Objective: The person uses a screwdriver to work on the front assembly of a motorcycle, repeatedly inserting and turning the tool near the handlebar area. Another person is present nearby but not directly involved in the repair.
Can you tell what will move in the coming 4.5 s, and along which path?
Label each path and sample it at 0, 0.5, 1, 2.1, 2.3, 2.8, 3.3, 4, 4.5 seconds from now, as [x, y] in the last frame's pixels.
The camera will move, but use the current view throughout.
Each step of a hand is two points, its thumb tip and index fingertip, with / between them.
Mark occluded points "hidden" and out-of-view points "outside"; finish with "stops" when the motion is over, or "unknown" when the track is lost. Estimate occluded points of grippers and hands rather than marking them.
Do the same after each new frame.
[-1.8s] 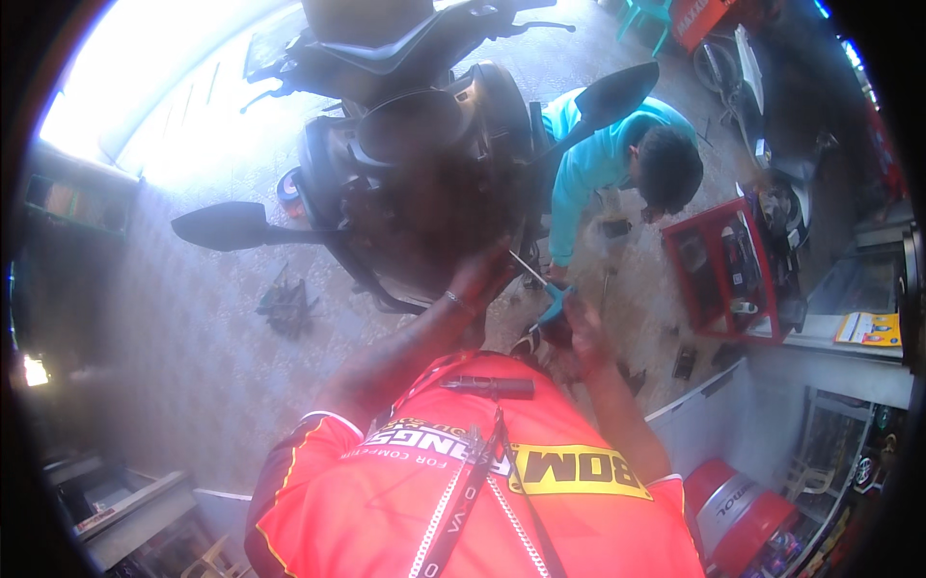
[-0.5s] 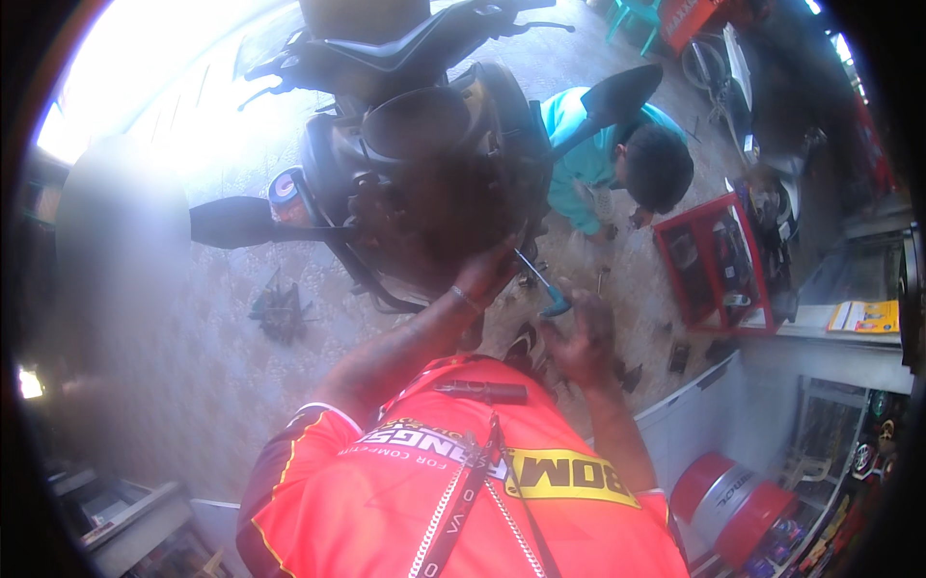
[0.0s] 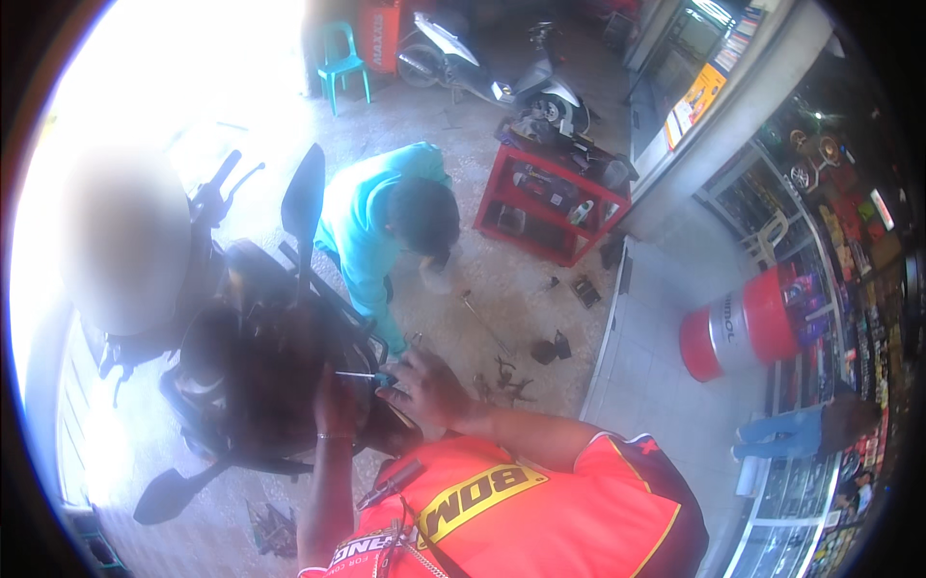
screwdriver with teal Y-shaped handle: [373, 377] [376, 390] [317, 423] [315, 424] [308, 434] [313, 425] [320, 426] [284, 367] [257, 379]
left hand: [331, 367]/[333, 368] [331, 378]/[336, 375] [281, 406]/[282, 408] [280, 410]/[283, 413] [276, 414]/[279, 416] [280, 413]/[284, 415] [284, 415]/[291, 411] [266, 370]/[276, 362] [248, 377]/[256, 371]
right hand: [383, 387]/[390, 358] [383, 417]/[380, 375] [326, 439]/[323, 412] [315, 404]/[315, 397] [316, 450]/[304, 416] [305, 416]/[306, 414] [311, 434]/[312, 424] [289, 378]/[285, 363] [250, 379]/[248, 365]

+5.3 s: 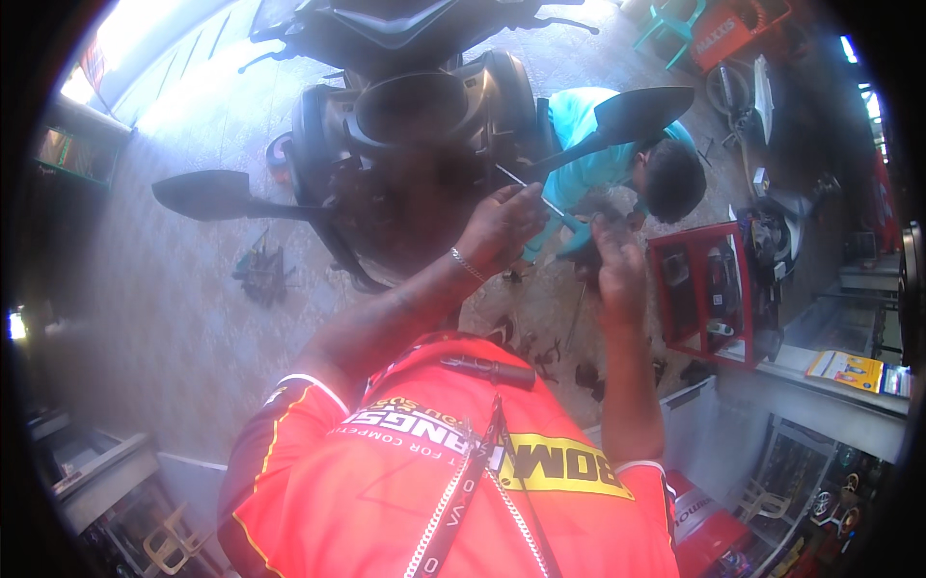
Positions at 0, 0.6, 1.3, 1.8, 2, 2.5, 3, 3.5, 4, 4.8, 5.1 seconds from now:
screwdriver with teal Y-shaped handle: [558, 214] [562, 219] [616, 205] [646, 213] [658, 220] [656, 219] [658, 216] [652, 224] [660, 238] [659, 234] [636, 226]
left hand: [533, 188]/[538, 192] [533, 183]/[533, 192] [583, 179]/[586, 184] [615, 186]/[617, 193] [624, 189]/[626, 196] [622, 193]/[623, 197] [623, 190]/[626, 196] [620, 192]/[625, 199] [631, 206]/[635, 216] [618, 194]/[622, 203] [611, 190]/[617, 202]
right hand: [602, 223]/[601, 203] [595, 230]/[626, 192] [668, 207]/[665, 190] [686, 224]/[691, 202] [692, 243]/[695, 218] [692, 228]/[706, 206] [703, 229]/[678, 205] [710, 224]/[689, 219] [706, 252]/[689, 238] [685, 268]/[711, 243] [672, 244]/[670, 230]

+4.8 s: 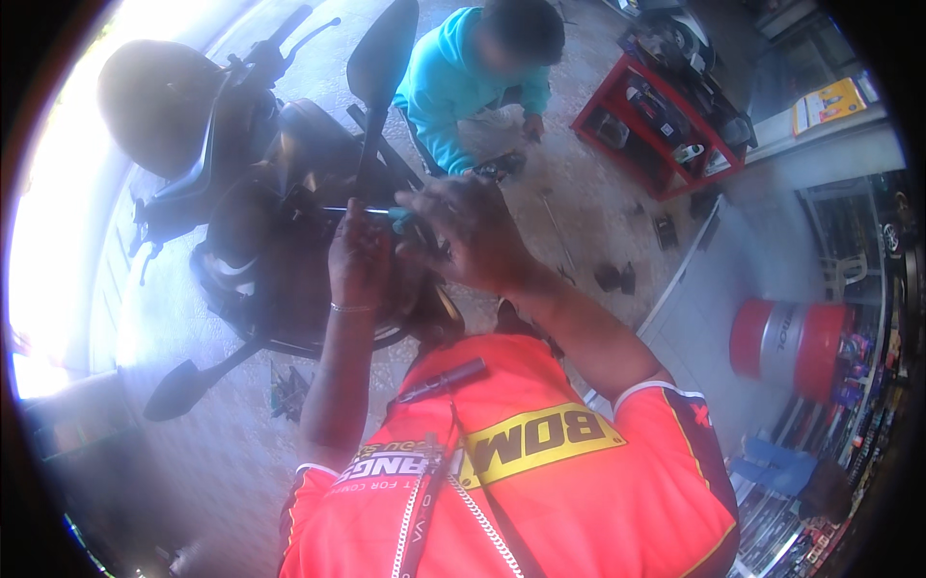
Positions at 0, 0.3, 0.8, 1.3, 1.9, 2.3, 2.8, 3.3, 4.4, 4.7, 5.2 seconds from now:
screwdriver with teal Y-shaped handle: [386, 212] [369, 224] [346, 250] [333, 252] [332, 235] [331, 218] [318, 224] [289, 260] [296, 286] [285, 279] [298, 276]
left hand: [346, 206]/[359, 207] [338, 209]/[353, 212] [319, 231]/[328, 230] [314, 231]/[324, 229] [317, 221]/[326, 220] [308, 224]/[321, 223] [287, 240]/[297, 241] [267, 257]/[279, 261] [280, 272]/[294, 259] [262, 268]/[273, 273] [275, 257]/[285, 256]
right hand: [404, 236]/[413, 181] [388, 220]/[392, 199] [368, 257]/[364, 241] [348, 263]/[344, 240] [351, 244]/[330, 223] [338, 204]/[330, 199] [339, 180]/[341, 182] [290, 233]/[306, 214] [312, 328]/[250, 263] [293, 314]/[274, 253] [284, 360]/[278, 228]

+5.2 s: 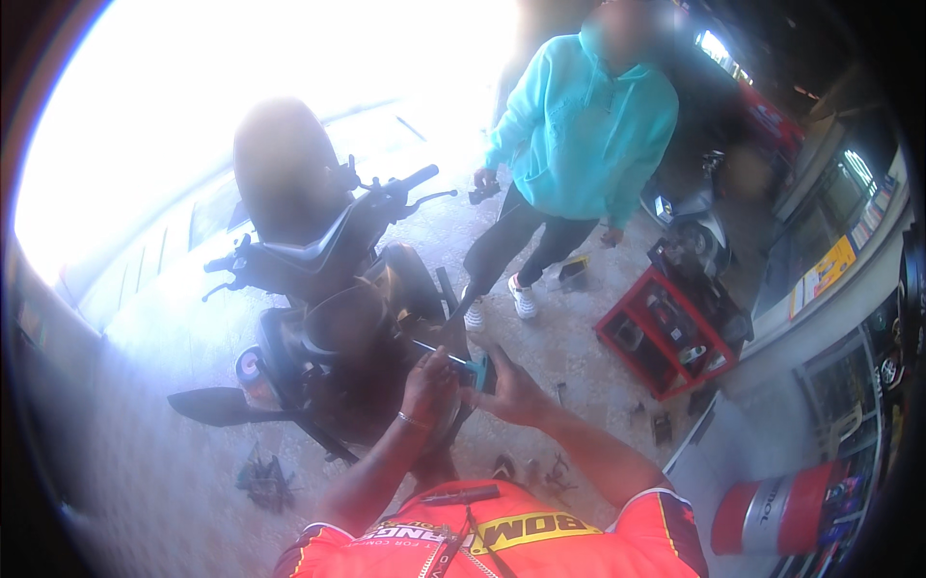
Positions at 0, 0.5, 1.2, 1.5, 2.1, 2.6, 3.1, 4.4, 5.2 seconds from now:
screwdriver with teal Y-shaped handle: [464, 363] [450, 357] [444, 350] [435, 351] [435, 360] [445, 358] [448, 406] [451, 417] [440, 448]
left hand: [439, 351]/[444, 352] [430, 350]/[435, 353] [435, 354]/[442, 348] [434, 350]/[439, 349] [419, 356]/[428, 357] [426, 358]/[433, 359] [425, 387]/[428, 391] [425, 402]/[430, 407] [401, 424]/[409, 423]
right hand: [462, 393]/[477, 336] [458, 366]/[462, 346] [469, 378]/[453, 353] [460, 376]/[459, 358] [437, 360]/[451, 361] [437, 361]/[449, 359] [446, 417]/[449, 404] [439, 420]/[446, 415] [443, 457]/[440, 453]

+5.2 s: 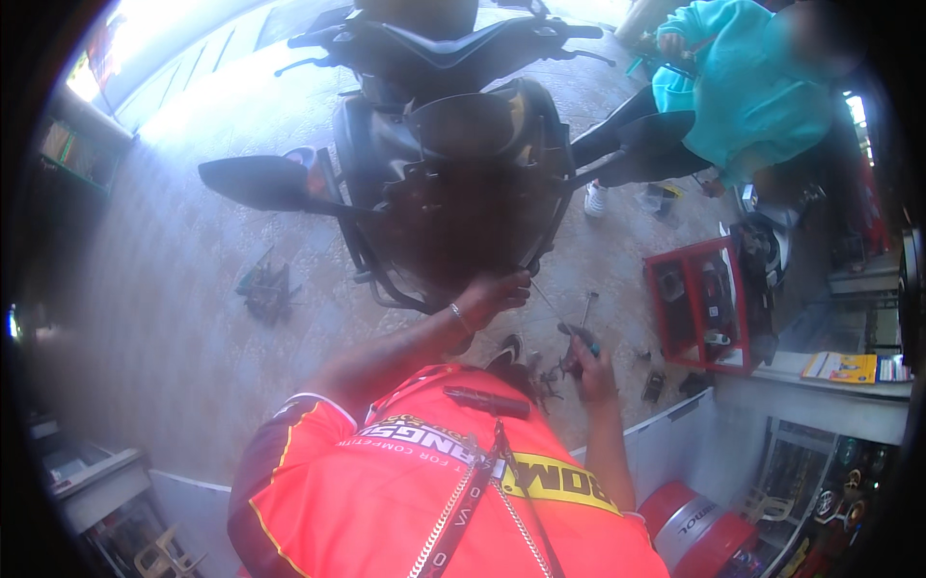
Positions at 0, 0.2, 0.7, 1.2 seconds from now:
screwdriver with teal Y-shaped handle: [563, 324] [513, 374] [549, 440] [535, 436]
left hand: [521, 274]/[524, 276] [498, 323]/[499, 324] [483, 453]/[471, 437] [388, 497]/[371, 489]
right hand: [572, 339]/[561, 331] [528, 387]/[515, 374] [555, 446]/[558, 441] [543, 454]/[549, 449]

